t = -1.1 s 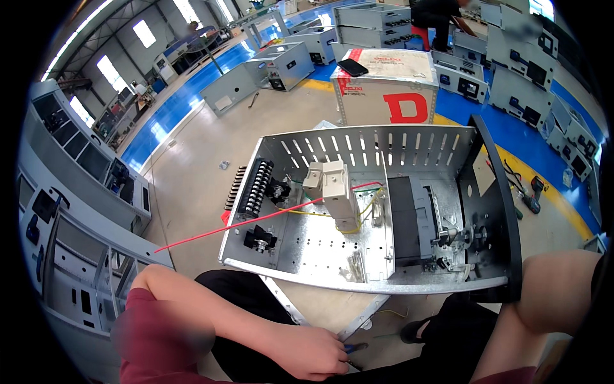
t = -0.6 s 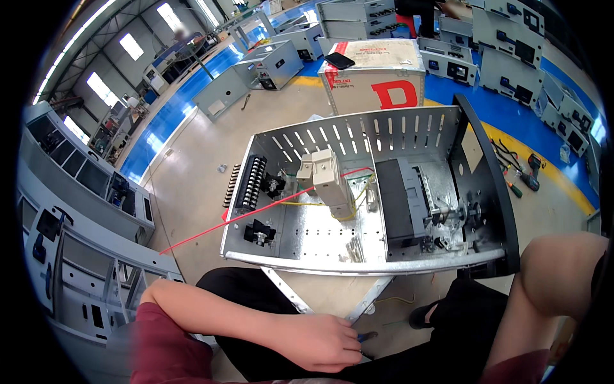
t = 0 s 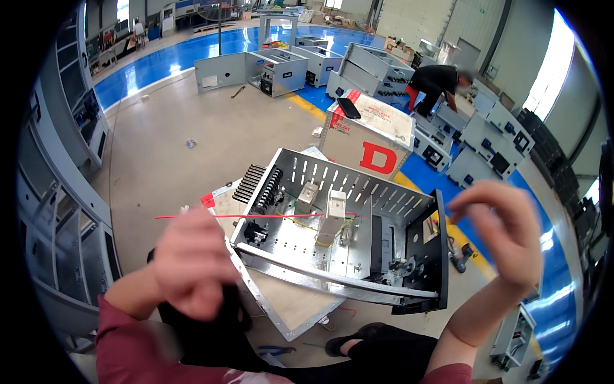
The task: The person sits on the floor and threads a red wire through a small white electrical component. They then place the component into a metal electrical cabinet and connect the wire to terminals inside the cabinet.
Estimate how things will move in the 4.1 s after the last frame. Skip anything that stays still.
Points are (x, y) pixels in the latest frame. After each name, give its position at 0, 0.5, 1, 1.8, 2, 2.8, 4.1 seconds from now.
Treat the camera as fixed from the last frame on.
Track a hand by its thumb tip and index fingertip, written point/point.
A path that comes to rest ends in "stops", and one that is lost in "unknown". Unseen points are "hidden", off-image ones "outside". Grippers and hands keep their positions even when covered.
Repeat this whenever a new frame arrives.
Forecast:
open metal electrical cabinet drawer: (341, 235) (340, 233) (340, 244) (332, 246) (332, 247) (334, 242) (334, 229)
small white electrical component: (334, 211) (334, 211) (334, 211) (334, 211) (334, 211) (334, 211) (340, 139)
long red wire: (257, 216) (257, 216) (287, 232) (303, 252) (306, 250) (298, 265) (298, 146)
left hand: (226, 290)/(232, 277) (285, 301)/(307, 270) (268, 306)/(295, 291) (270, 309)/(287, 295) (272, 312)/(287, 298) (266, 306)/(289, 291) (267, 301)/(280, 290)
right hand: (481, 217)/(463, 209) (379, 212)/(378, 218) (357, 222)/(355, 232) (366, 226)/(370, 239) (370, 221)/(368, 230) (369, 201)/(374, 199) (335, 145)/(347, 131)

